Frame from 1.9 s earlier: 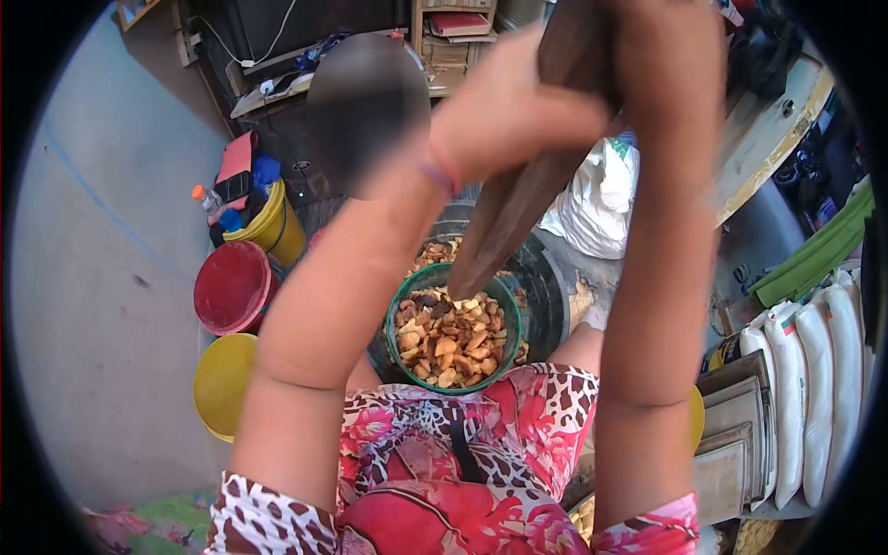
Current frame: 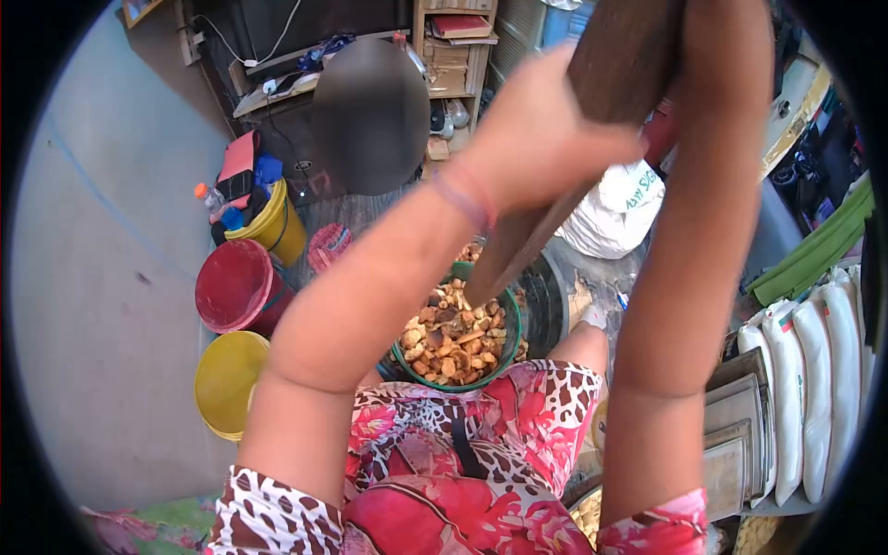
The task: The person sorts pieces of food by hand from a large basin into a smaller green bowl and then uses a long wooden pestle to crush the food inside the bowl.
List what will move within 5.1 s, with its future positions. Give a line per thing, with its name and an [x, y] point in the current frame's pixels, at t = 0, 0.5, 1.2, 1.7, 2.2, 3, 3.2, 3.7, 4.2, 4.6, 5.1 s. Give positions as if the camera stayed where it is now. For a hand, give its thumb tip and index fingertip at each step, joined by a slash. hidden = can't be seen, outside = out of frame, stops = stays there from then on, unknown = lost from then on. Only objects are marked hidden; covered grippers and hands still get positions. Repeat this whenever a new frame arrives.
long wooden pestle: [622, 69] [558, 140] [564, 143] [543, 148] [552, 151] [550, 147] [553, 144] [562, 149] [602, 148] [590, 88] [602, 162]
left hand: [627, 159]/[613, 94] [499, 279]/[496, 244] [459, 302]/[457, 279] [438, 327]/[438, 325] [443, 324]/[443, 325] [444, 324]/[442, 325] [443, 324]/[442, 325] [442, 326]/[441, 325] [448, 314]/[445, 314] [435, 327]/[435, 324] [431, 329]/[434, 324]
right hand: [619, 5]/outside [476, 229]/[508, 199] [481, 229]/[512, 201] [478, 212]/[511, 181] [486, 213]/[517, 182] [485, 210]/[513, 185] [486, 209]/[514, 186] [484, 218]/[514, 192] [509, 224]/[552, 186] outside [499, 230]/[544, 205]

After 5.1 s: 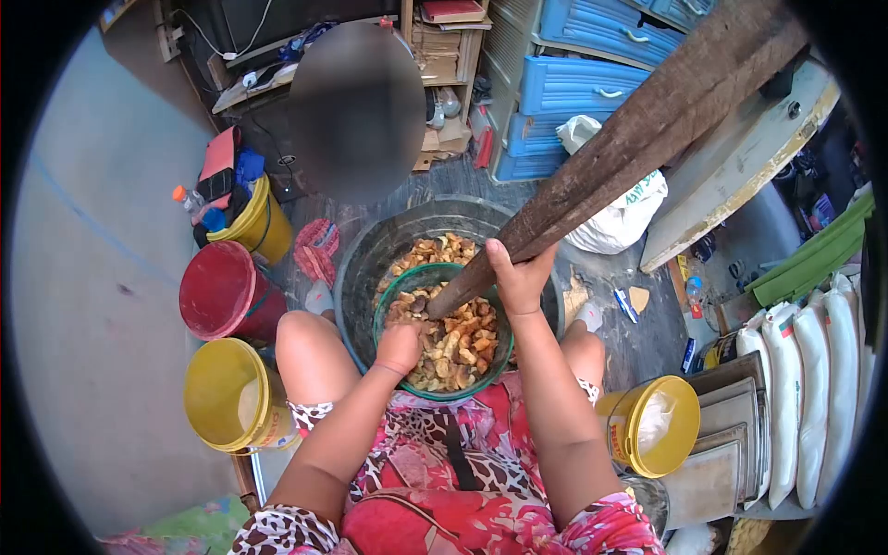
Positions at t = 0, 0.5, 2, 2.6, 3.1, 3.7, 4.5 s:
long wooden pestle: [610, 164] [669, 117] [556, 125] [595, 81] [574, 119] [497, 133] [624, 79]
left hand: [420, 336]/[423, 331] [415, 331]/[415, 333] [457, 292]/[454, 254] [568, 203]/[556, 142] [499, 292]/[498, 246] [461, 286]/[450, 245] [566, 238]/[545, 162]

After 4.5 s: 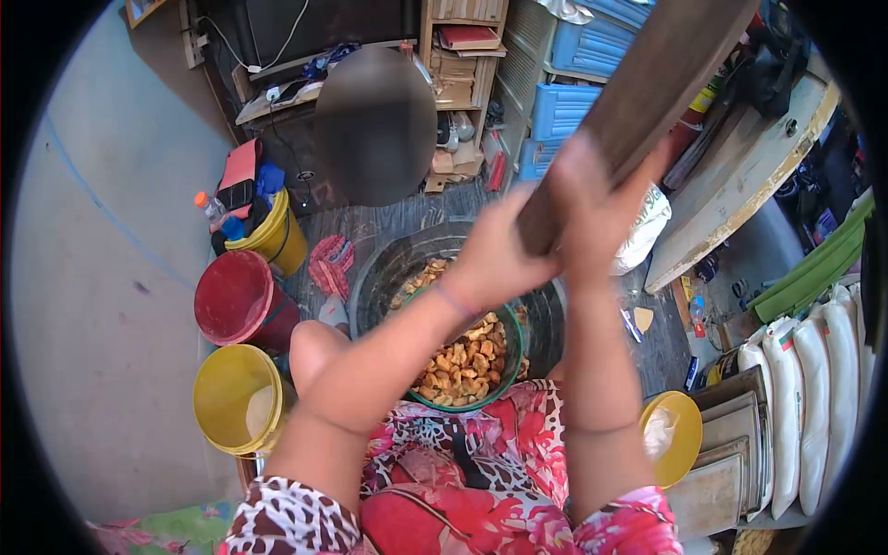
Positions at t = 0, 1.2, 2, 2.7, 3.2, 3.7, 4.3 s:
long wooden pestle: [624, 118] [550, 166] [599, 195] [671, 124] [584, 165] [624, 111] [651, 137]
left hand: [574, 253]/[557, 188] [490, 332]/[490, 302] [494, 342]/[489, 306] [656, 223]/[646, 149] [509, 338]/[507, 297] [568, 252]/[559, 183] [565, 282]/[567, 220]
right hand: [556, 155]/[635, 119] [465, 302]/[499, 265] [473, 314]/[514, 281] [707, 62]/[716, 38] [483, 299]/[528, 260] [557, 147]/[611, 115] [570, 189]/[630, 155]

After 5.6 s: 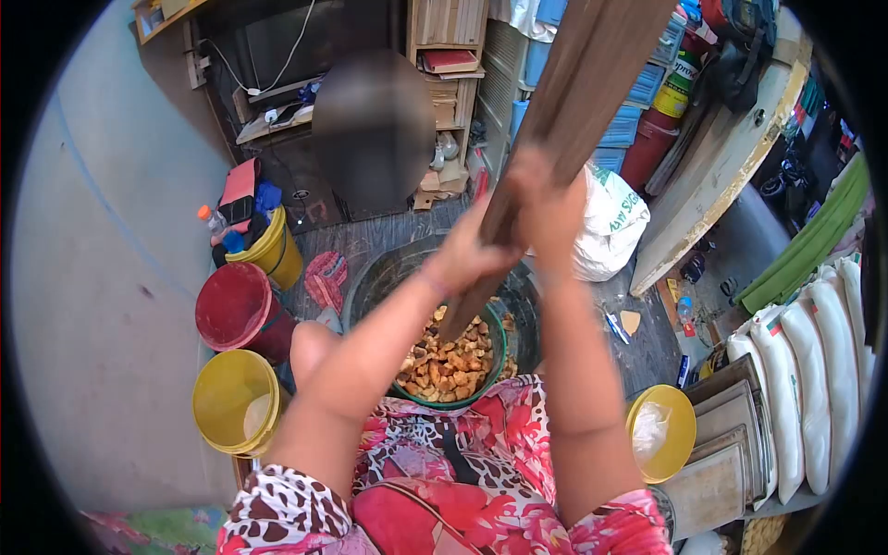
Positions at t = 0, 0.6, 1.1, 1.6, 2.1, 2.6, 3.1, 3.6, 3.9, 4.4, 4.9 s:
long wooden pestle: [558, 125] [548, 102] [529, 173] [561, 104] [545, 185] [519, 188] [533, 218] [535, 166] [531, 179] [549, 175] [510, 114]
left hand: [517, 257]/[513, 192] [562, 191]/[544, 121] [477, 315]/[470, 285] [572, 80]/[555, 81] [467, 310]/[459, 288] [459, 302]/[450, 280] [398, 509]/[489, 477] [391, 315]/[407, 320] [409, 230]/[408, 216] [458, 291]/[475, 264] [517, 110]/[504, 91]
right hand: [508, 170]/[540, 140] [548, 75]/[574, 46] [460, 283]/[489, 247] outside [456, 301]/[473, 273] [451, 289]/[470, 264] [460, 291]/[478, 268] [581, 96]/[584, 95] [540, 167]/[553, 163] [472, 284]/[491, 244] [534, 52]/[543, 50]

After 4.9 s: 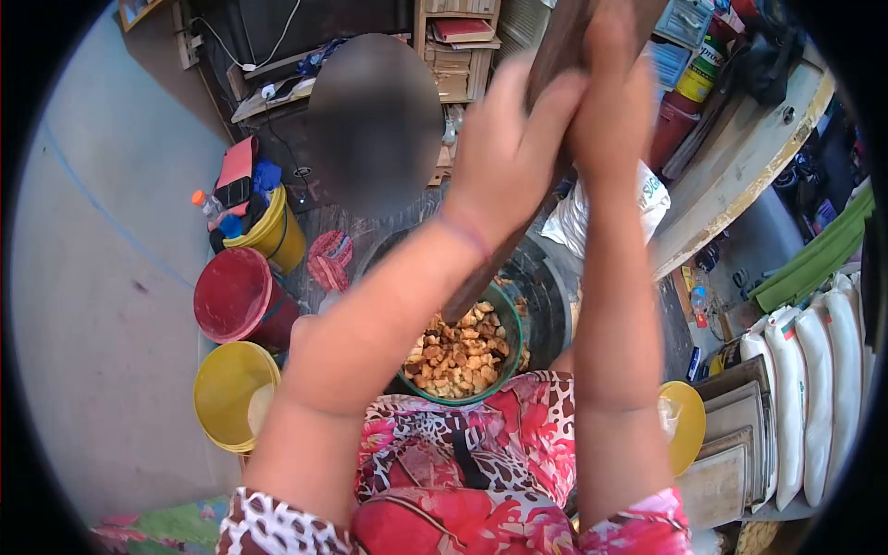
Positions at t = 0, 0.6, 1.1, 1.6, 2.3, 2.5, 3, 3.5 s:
long wooden pestle: [562, 90] [575, 119] [585, 167] [601, 96] [548, 130] [604, 86] [603, 162] [634, 105]
left hand: [582, 87]/[553, 60] [520, 225]/[507, 184] [492, 290]/[482, 259] [609, 174]/[552, 113] [497, 281]/[481, 226] [589, 177]/[552, 101] [496, 321]/[494, 286] [627, 198]/[593, 112]
right hand: [600, 16]/[599, 17] [550, 136]/[566, 113] [497, 265]/[505, 236] outside [506, 182]/[525, 147] outside [494, 294]/[500, 269] [700, 26]/[649, 18]

